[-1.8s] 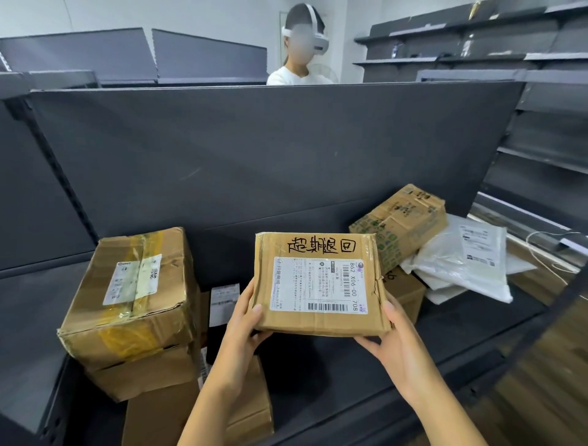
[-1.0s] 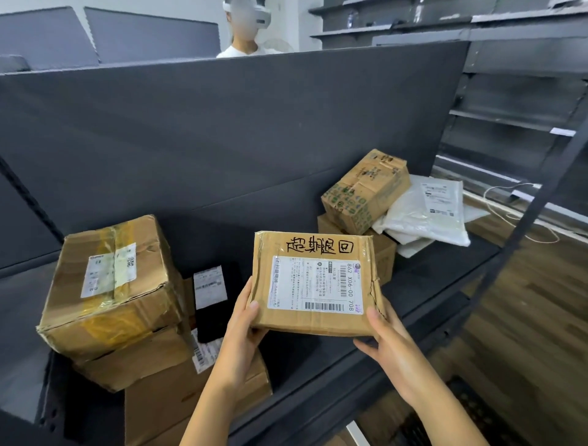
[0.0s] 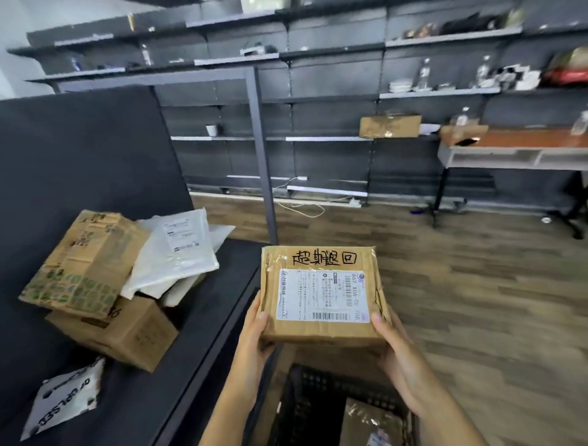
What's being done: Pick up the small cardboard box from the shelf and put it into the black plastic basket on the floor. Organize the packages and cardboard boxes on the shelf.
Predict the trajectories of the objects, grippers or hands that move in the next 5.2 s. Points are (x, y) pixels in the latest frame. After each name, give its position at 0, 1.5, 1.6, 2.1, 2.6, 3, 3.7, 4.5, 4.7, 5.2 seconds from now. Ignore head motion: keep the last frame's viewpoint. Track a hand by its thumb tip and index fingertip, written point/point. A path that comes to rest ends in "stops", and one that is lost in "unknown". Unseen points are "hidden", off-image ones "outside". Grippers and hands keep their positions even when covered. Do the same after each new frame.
small flat cardboard box with handwriting: (322, 294) (374, 390) (369, 396) (375, 420) (378, 416) (370, 392) (350, 364) hidden hidden hidden
left hand: (273, 312)/(274, 289) (341, 385)/(339, 373) (339, 391)/(338, 380) (350, 414)/(347, 406) (353, 412)/(347, 403) (333, 395)/(325, 388) (293, 293)/(284, 285) (212, 317)/(193, 309) (123, 373)/(101, 365) (2, 442)/outside
right hand: (371, 325)/(358, 293) (392, 411)/(398, 398) (387, 415)/(396, 403) (393, 430)/(398, 423) (398, 427)/(404, 420) (375, 397)/(382, 388) (322, 286)/(327, 281) (240, 294)/(239, 280) (165, 332)/(163, 313) (55, 381)/(56, 358)

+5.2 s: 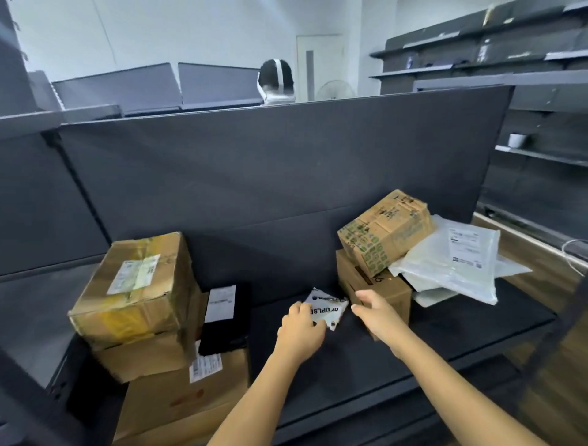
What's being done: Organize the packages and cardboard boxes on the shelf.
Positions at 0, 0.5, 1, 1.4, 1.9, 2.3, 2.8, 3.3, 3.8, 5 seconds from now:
small white mailer with black lettering: (326, 308) (326, 308) (326, 308) (322, 311) (322, 311) (304, 279) (293, 277) (286, 267) (275, 266) (249, 294)
left hand: (320, 318)/(310, 306) (296, 319)/(287, 307) (289, 311)/(282, 302) (285, 314)/(278, 309) (284, 318)/(277, 314) (289, 290)/(284, 284) (268, 272)/(275, 265) (265, 257)/(262, 247) (248, 258)/(255, 258) (239, 299)/(226, 286)
right hand: (353, 305)/(354, 289) (330, 313)/(332, 306) (317, 314)/(325, 303) (315, 317)/(323, 299) (326, 328)/(325, 305) (307, 277)/(297, 271) (301, 244)/(303, 235) (294, 251)/(296, 246) (290, 275)/(284, 269) (266, 300)/(259, 295)

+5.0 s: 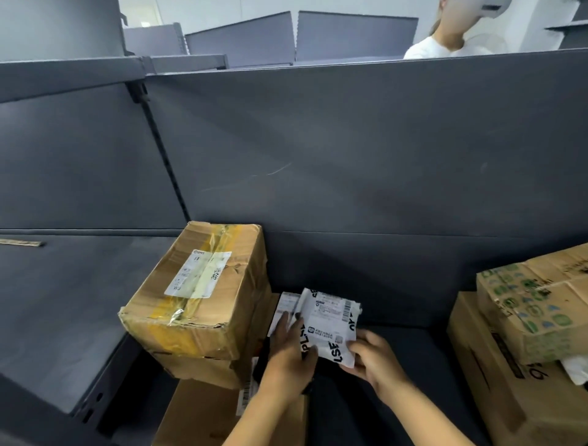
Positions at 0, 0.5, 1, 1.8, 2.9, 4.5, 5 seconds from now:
small white mailer with black lettering: (326, 326) (283, 327) (285, 322) stops
long cardboard box with green pattern: (540, 302) (540, 302) (540, 302) outside hidden hidden hidden
left hand: (312, 337)/(299, 309) (302, 376)/(291, 331) (366, 319)/(342, 285) (498, 349)/(475, 298) (478, 335)/(393, 253) (332, 255)/(373, 246) (345, 304)/(347, 268)
right hand: (347, 346)/(339, 335) (299, 355)/(289, 325) (370, 324)/(381, 304) (539, 321)/(561, 335) (418, 344)/(506, 306) (442, 348)/(411, 288) (433, 350)/(412, 277)

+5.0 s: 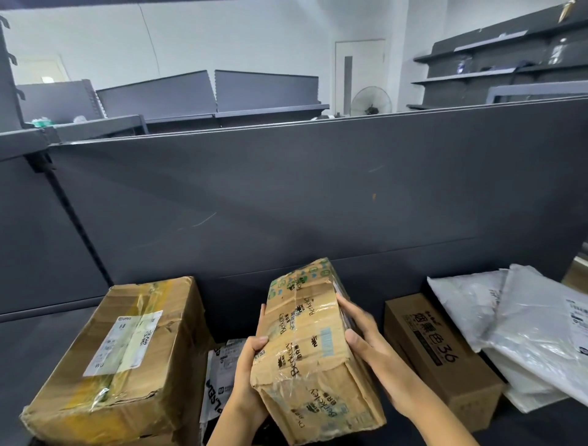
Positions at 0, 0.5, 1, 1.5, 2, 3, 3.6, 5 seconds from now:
long cardboard box with green pattern: (312, 351) (326, 329) (323, 307) (357, 322) (327, 394) (225, 362) (234, 362) (305, 407)
left hand: (277, 338)/(278, 302) (308, 341)/(308, 321) (320, 336)/(304, 308) (256, 305)/(256, 293) (300, 412)/(296, 391) (218, 395)/(216, 401) (223, 399)/(216, 411) (293, 435)/(309, 439)
right hand: (346, 360)/(329, 299) (323, 358)/(336, 298) unknown

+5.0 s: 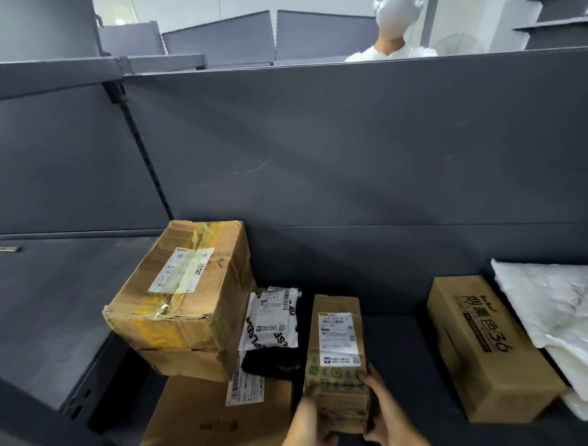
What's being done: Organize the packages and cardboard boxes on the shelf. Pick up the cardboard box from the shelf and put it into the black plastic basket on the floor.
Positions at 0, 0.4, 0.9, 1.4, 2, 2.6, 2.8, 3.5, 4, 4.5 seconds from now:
brown cardboard box printed with 36: (489, 342) (489, 342) (489, 342) (503, 328) (455, 323) (428, 301) (424, 295) (401, 279) (532, 397) outside
left hand: (323, 380)/(337, 387) (343, 374)/(351, 373) (456, 324)/(425, 305) (487, 353)/(447, 314) (376, 253)/(387, 287) (332, 282)/(343, 256) (326, 284)/(334, 254) (315, 292)/(337, 277) (405, 400)/(404, 361) outside
right hand: (352, 371)/(346, 356) (338, 382)/(337, 359) (467, 350)/(479, 330) (470, 361)/(535, 347) (486, 414)/(479, 350) (497, 323)/(469, 294) (498, 329)/(469, 283) (567, 309)/(548, 248) outside/(567, 399) outside

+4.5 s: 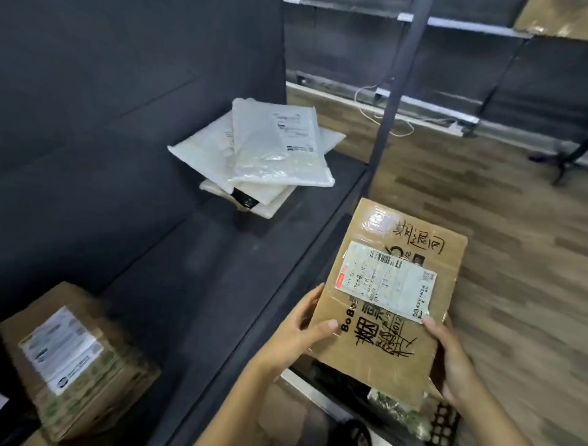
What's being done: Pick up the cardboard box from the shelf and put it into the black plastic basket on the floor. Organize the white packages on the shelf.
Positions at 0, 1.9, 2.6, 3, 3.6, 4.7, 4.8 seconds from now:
brown cardboard box printed with 36: (390, 299) (360, 349) hidden hidden hidden hidden hidden
white bubble mailer with label: (278, 144) (278, 144) (278, 144) (278, 144) (281, 139) (265, 103) (259, 118)
left hand: (345, 322)/(333, 288) (347, 361)/(348, 349) unknown
right hand: (419, 327)/(412, 302) (366, 360)/(370, 356) unknown

